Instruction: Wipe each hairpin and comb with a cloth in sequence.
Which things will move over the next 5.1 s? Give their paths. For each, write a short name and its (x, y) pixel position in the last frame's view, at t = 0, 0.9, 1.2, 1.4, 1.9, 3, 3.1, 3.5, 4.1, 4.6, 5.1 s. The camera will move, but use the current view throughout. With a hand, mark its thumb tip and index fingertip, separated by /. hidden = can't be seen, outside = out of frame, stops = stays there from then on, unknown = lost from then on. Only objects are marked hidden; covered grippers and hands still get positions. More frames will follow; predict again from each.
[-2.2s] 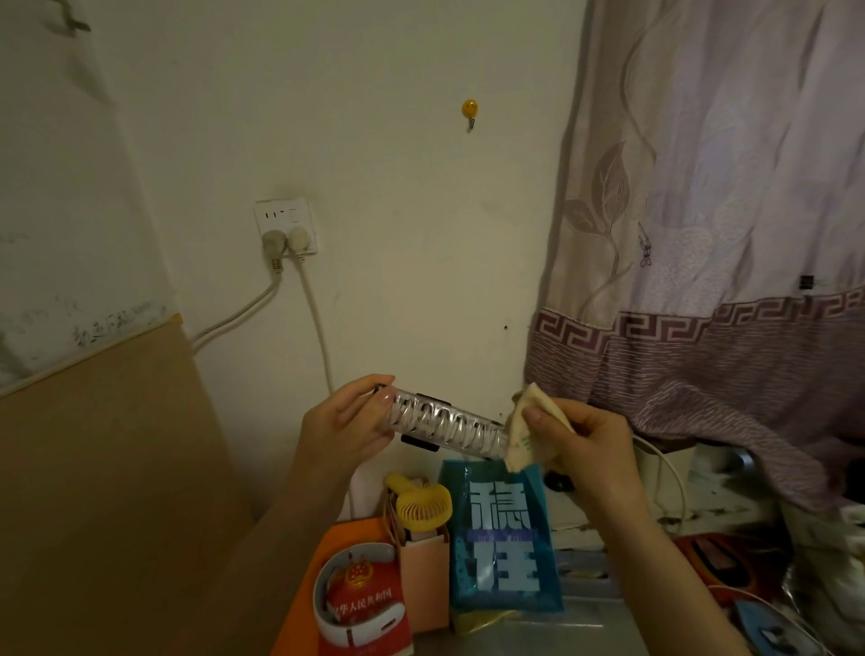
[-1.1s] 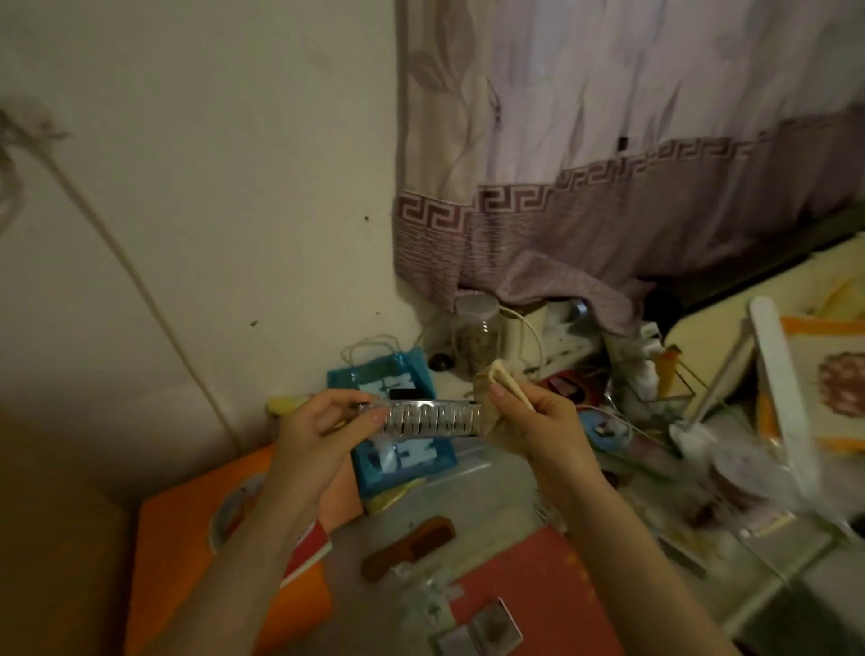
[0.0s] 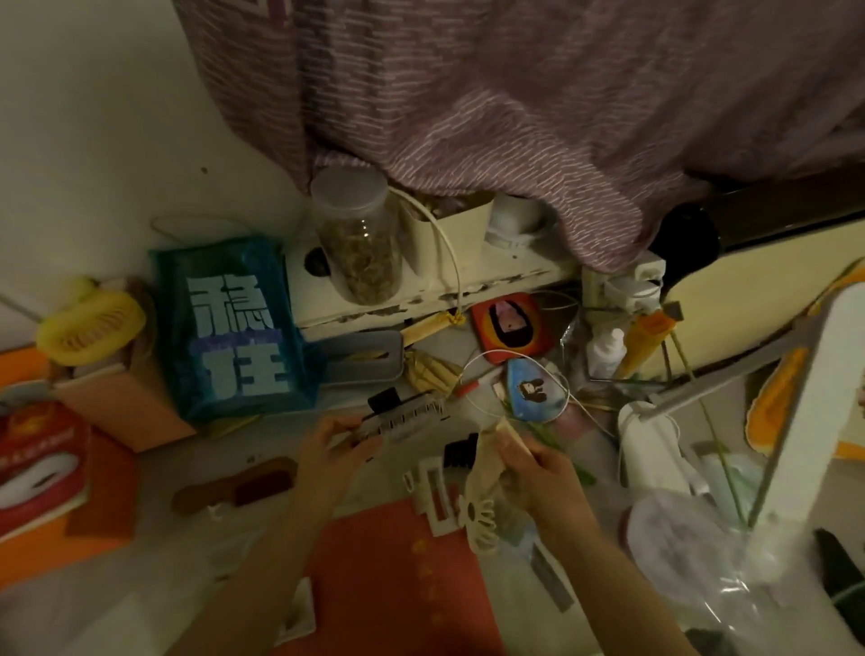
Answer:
beige cleaning cloth: (492, 463) (480, 485) (483, 492) (481, 498) (411, 541) (253, 623) (258, 621) (253, 597) (161, 506) (71, 528) (5, 517)
black and silver claw clip: (400, 415) (422, 418) (425, 423) (416, 425) stops
pale blue star-shaped claw clip: (235, 559) (235, 559) (235, 559) (235, 559) hidden (228, 554) (226, 554) (196, 541) (74, 532) (1, 526) outside
left hand: (378, 442)/(365, 427) (396, 448)/(394, 426) (400, 449)/(394, 421) (388, 450)/(381, 428) (297, 508)/(273, 482) (222, 575)/(220, 535) (222, 567)/(216, 529) (188, 559)/(180, 516) (64, 575)/(42, 489) outside outside
right hand: (495, 436)/(489, 460) (486, 463)/(473, 472) (489, 468)/(475, 473) (484, 473)/(473, 476) (409, 514)/(399, 524) (259, 584)/(257, 599) (264, 583)/(262, 594) (260, 559)/(249, 580) (149, 474)/(152, 475) (32, 526)/(45, 497) outside

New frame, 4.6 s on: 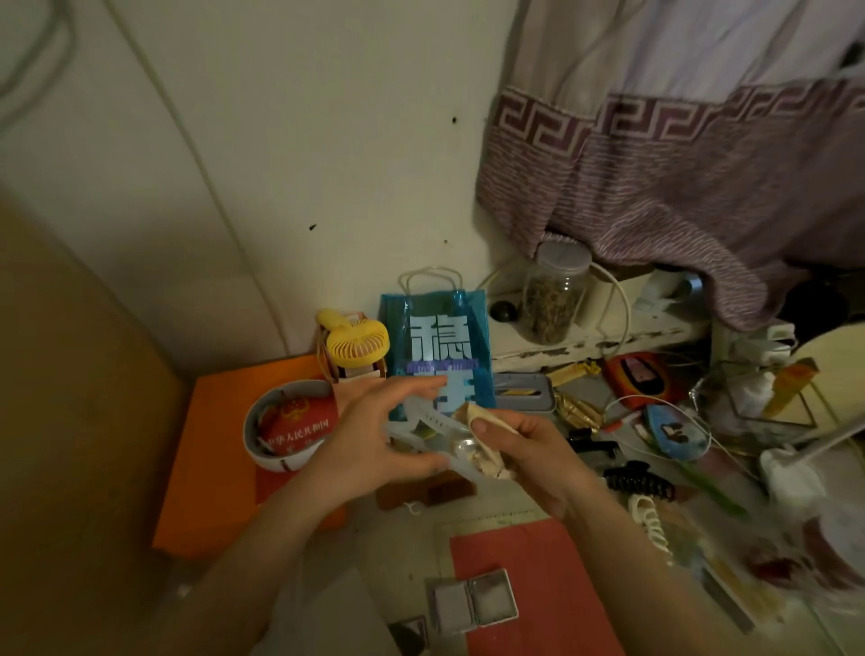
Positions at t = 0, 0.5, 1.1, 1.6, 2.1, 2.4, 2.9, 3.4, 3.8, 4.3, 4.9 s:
beige cleaning cloth: (487, 436) (490, 410) (478, 387) (489, 377) (512, 223) (526, 141) (565, 160) (580, 174) (552, 200) (547, 161) (551, 202)
pale blue star-shaped claw clip: (438, 433) (442, 385) (452, 400) (435, 346) (445, 238) (472, 208) (478, 158) (474, 174) (468, 188) (464, 217) (436, 208)
left hand: (449, 459)/(447, 378) (445, 388)/(408, 328) (449, 415)/(432, 337) (430, 368)/(410, 295) (431, 276)/(408, 160) (472, 246)/(444, 96) (480, 197)/(454, 99) (434, 191)/(441, 120) (439, 202)/(448, 134) (432, 213)/(446, 162) (388, 189)/(393, 173)
right hand: (475, 428)/(457, 419) (476, 388)/(463, 408) (486, 365)/(455, 366) (478, 350)/(455, 378) (534, 188)/(494, 230) (527, 108)/(492, 119) (562, 120)/(534, 112) (593, 129)/(541, 153) (546, 158)/(506, 179) (561, 129)/(518, 165) (551, 173)/(522, 178)

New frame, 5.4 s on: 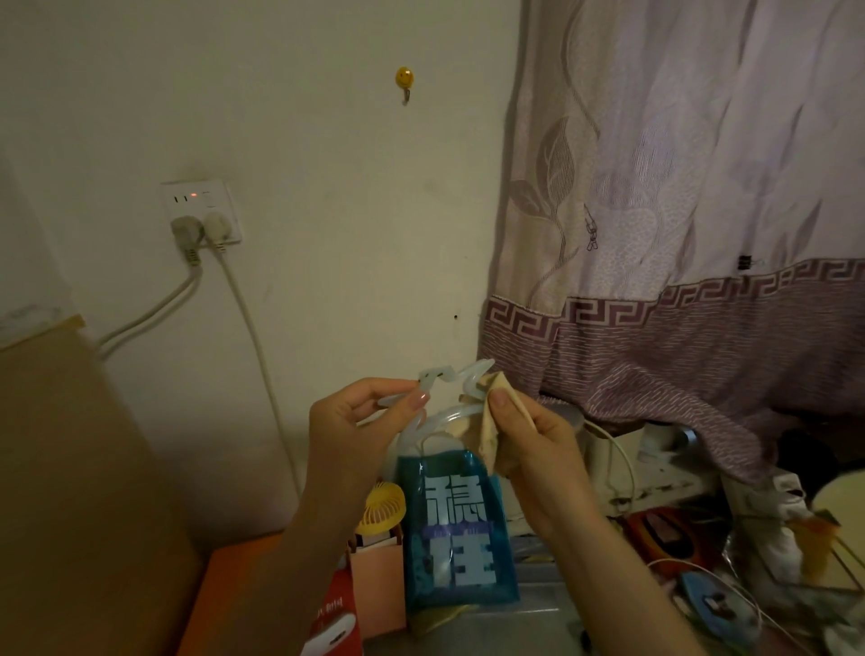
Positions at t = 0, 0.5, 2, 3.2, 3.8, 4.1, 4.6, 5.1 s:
beige cleaning cloth: (497, 418) (501, 408) (488, 411) (492, 414) (483, 440) (487, 430) (510, 415) (512, 436)
pale blue star-shaped claw clip: (443, 402) (452, 407) (438, 402) (436, 417) (432, 412) (433, 418) (444, 440) (444, 464)
left hand: (421, 396)/(419, 387) (441, 410)/(422, 348) (440, 405)/(425, 350) (434, 399)/(431, 371) (425, 394)/(412, 385) (422, 404)/(413, 394) (425, 426)/(422, 412) (430, 450)/(426, 431)
right hand: (494, 394)/(466, 408) (493, 383)/(470, 389) (497, 395)/(479, 428) (490, 405)/(470, 405) (475, 417)/(460, 416) (479, 413)/(464, 417) (506, 398)/(491, 414) (502, 418)/(485, 426)

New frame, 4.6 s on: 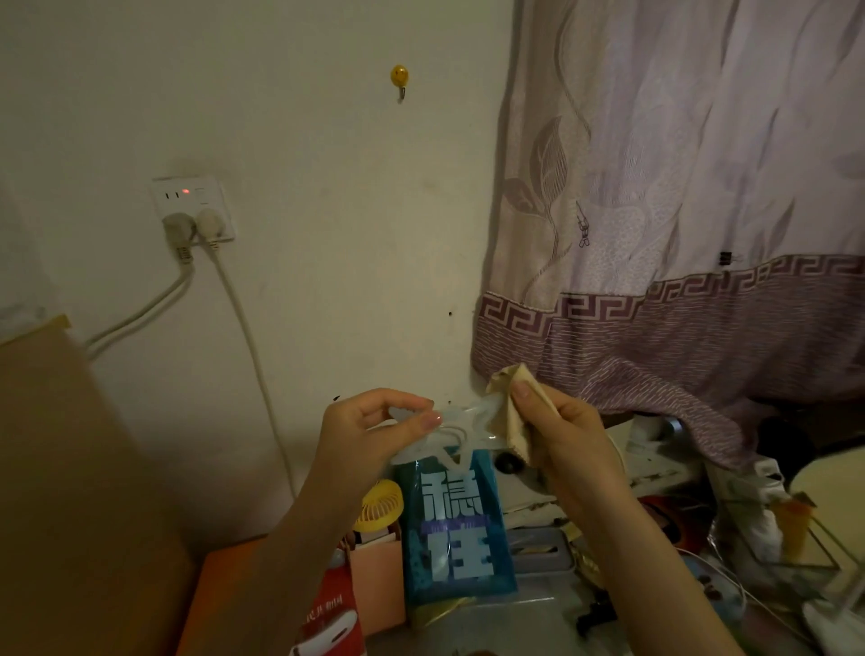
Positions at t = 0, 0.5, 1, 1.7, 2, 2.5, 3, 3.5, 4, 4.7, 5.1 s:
beige cleaning cloth: (516, 406) (518, 426) (508, 460) (620, 583) (689, 626) outside outside outside outside outside outside
pale blue star-shaped claw clip: (453, 431) (451, 456) (449, 484) (544, 588) (615, 620) outside outside outside outside outside outside
left hand: (435, 418)/(430, 405) (441, 442)/(435, 423) (447, 464)/(442, 442) (520, 553)/(513, 538) (584, 590)/(578, 577) outside outside outside outside outside outside
right hand: (512, 389)/(497, 405) (508, 409)/(490, 418) (496, 444)/(488, 456) (603, 554)/(590, 568) (681, 598)/(668, 608) (743, 644)/outside outside outside outside outside outside

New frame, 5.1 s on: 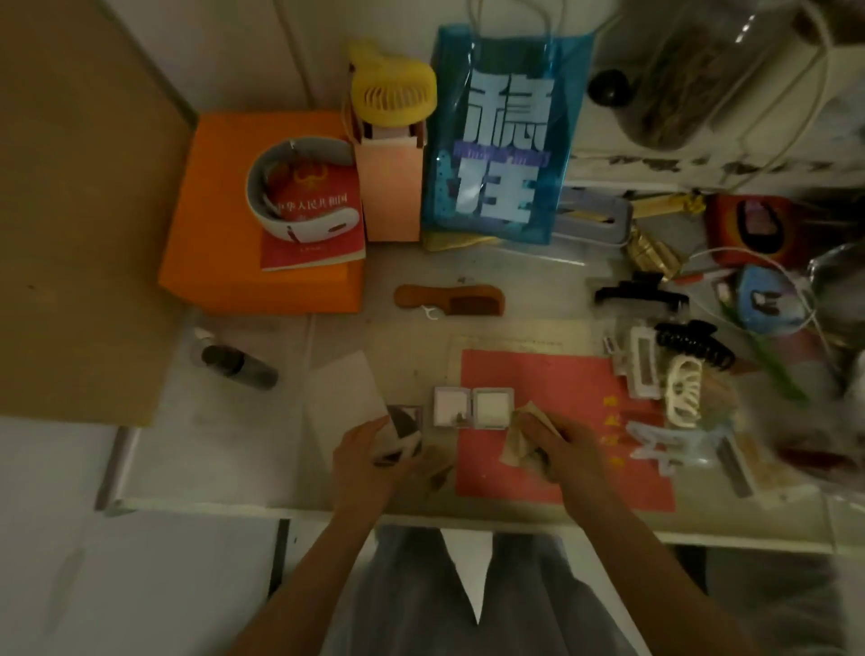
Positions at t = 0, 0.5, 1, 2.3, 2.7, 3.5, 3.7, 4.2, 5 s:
beige cleaning cloth: (526, 438) (467, 460) (485, 482) (617, 309) (698, 221) (841, 159) hidden hidden hidden
cream triangular claw clip: (396, 441) (394, 452) (395, 454) (496, 249) (592, 50) outside hidden hidden hidden
left hand: (427, 450)/(390, 420) (405, 479)/(383, 431) (399, 480)/(386, 441) (517, 337)/(578, 146) (585, 119)/outside unknown
right hand: (522, 413)/(524, 435) (465, 435)/(462, 449) (486, 457)/(477, 465) (625, 253)/(561, 279) (769, 112)/(629, 162) unknown

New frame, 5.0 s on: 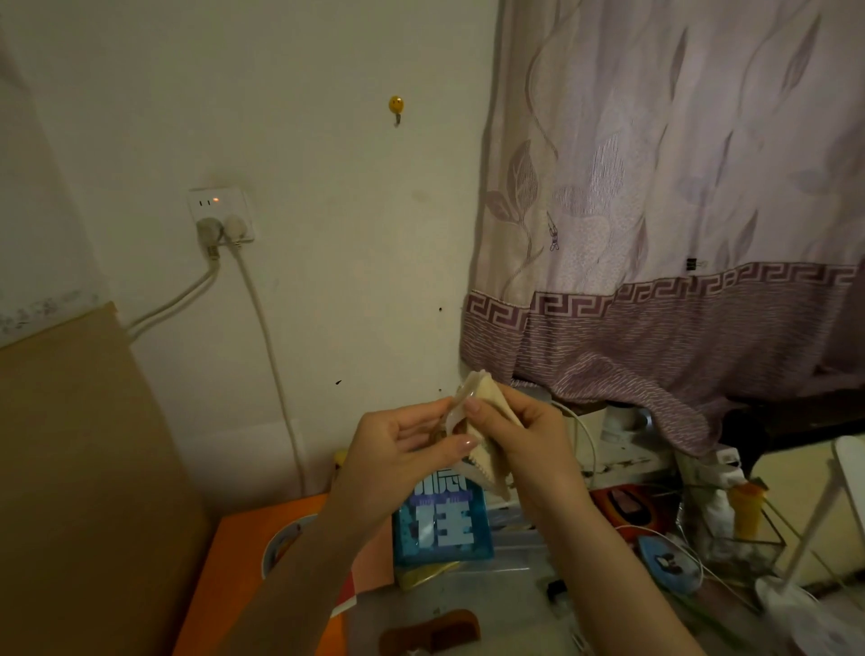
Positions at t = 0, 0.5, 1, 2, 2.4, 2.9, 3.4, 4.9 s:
beige cleaning cloth: (488, 430) (502, 407) (494, 418) (507, 404) (495, 400) (514, 406) (524, 413) (519, 449)
cream triangular claw clip: (462, 436) (467, 419) (451, 386) (446, 381) (444, 392) (464, 412) (466, 423) (451, 437)
left hand: (469, 445)/(471, 397) (457, 423)/(461, 389) (451, 383)/(429, 338) (427, 359)/(409, 341) (437, 374)/(412, 360) (458, 412)/(450, 390) (457, 425)/(451, 399) (429, 434)/(431, 401)
right hand: (468, 404)/(456, 392) (492, 382)/(477, 371) (482, 414)/(467, 401) (520, 380)/(506, 385) (490, 400)/(495, 380) (509, 392)/(514, 362) (517, 402)/(500, 390) (509, 441)/(493, 433)

